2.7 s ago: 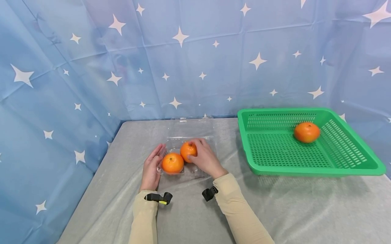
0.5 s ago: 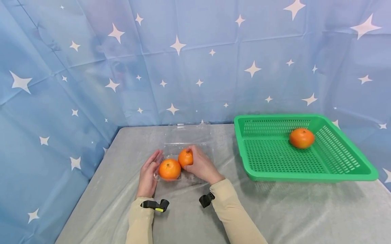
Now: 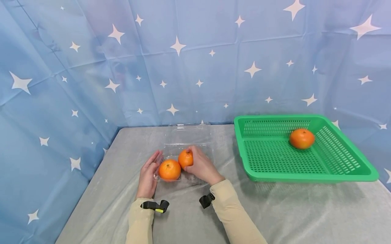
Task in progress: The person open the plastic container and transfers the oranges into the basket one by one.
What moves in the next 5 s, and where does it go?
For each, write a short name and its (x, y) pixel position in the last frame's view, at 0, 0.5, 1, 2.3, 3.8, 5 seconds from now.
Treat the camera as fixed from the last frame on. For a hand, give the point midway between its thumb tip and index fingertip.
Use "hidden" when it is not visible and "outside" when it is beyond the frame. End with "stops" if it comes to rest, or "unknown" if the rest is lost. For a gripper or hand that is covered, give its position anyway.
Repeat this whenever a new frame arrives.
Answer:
orange: (186, 159) (187, 159) (187, 159) (188, 156) (190, 151) (193, 148)
right hand: (190, 160) (190, 160) (191, 159) (190, 155) (192, 150) (195, 148)

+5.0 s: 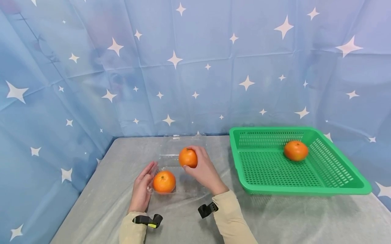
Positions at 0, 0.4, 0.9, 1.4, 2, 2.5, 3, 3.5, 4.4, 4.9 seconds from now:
orange: (189, 158) (189, 159) (189, 157) (190, 156) (190, 156) (191, 155) (196, 152) (199, 151) (203, 150) (209, 150)
right hand: (191, 158) (190, 159) (191, 157) (191, 156) (192, 155) (193, 154) (198, 152) (202, 151) (206, 149) (211, 150)

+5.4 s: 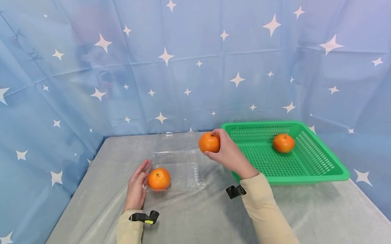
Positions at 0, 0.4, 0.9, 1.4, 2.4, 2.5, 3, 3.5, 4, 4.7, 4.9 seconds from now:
orange: (210, 143) (213, 142) (216, 140) (223, 136) (233, 130) (234, 130) (237, 128) (242, 126) (244, 127) (251, 130) (252, 132)
right hand: (213, 144) (217, 143) (220, 141) (226, 136) (236, 129) (237, 129) (241, 128) (245, 126) (248, 126) (255, 129) (256, 130)

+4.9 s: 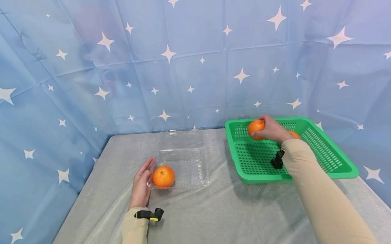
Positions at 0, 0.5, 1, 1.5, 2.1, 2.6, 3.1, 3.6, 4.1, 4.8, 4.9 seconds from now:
orange: (257, 129) (259, 135) (261, 138) (264, 140) (265, 141) (265, 142) (266, 142) (266, 142) (268, 141) stops
right hand: (261, 128) (263, 132) (265, 135) (269, 137) (270, 139) (269, 140) (270, 141) (270, 139) (273, 140) (276, 135) (277, 133)

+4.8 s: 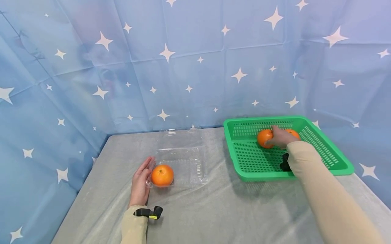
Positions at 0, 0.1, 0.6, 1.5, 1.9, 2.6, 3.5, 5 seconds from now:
right hand: (273, 134) (274, 132) (268, 117) (248, 116) (233, 126) (207, 142) (192, 143) (179, 156)

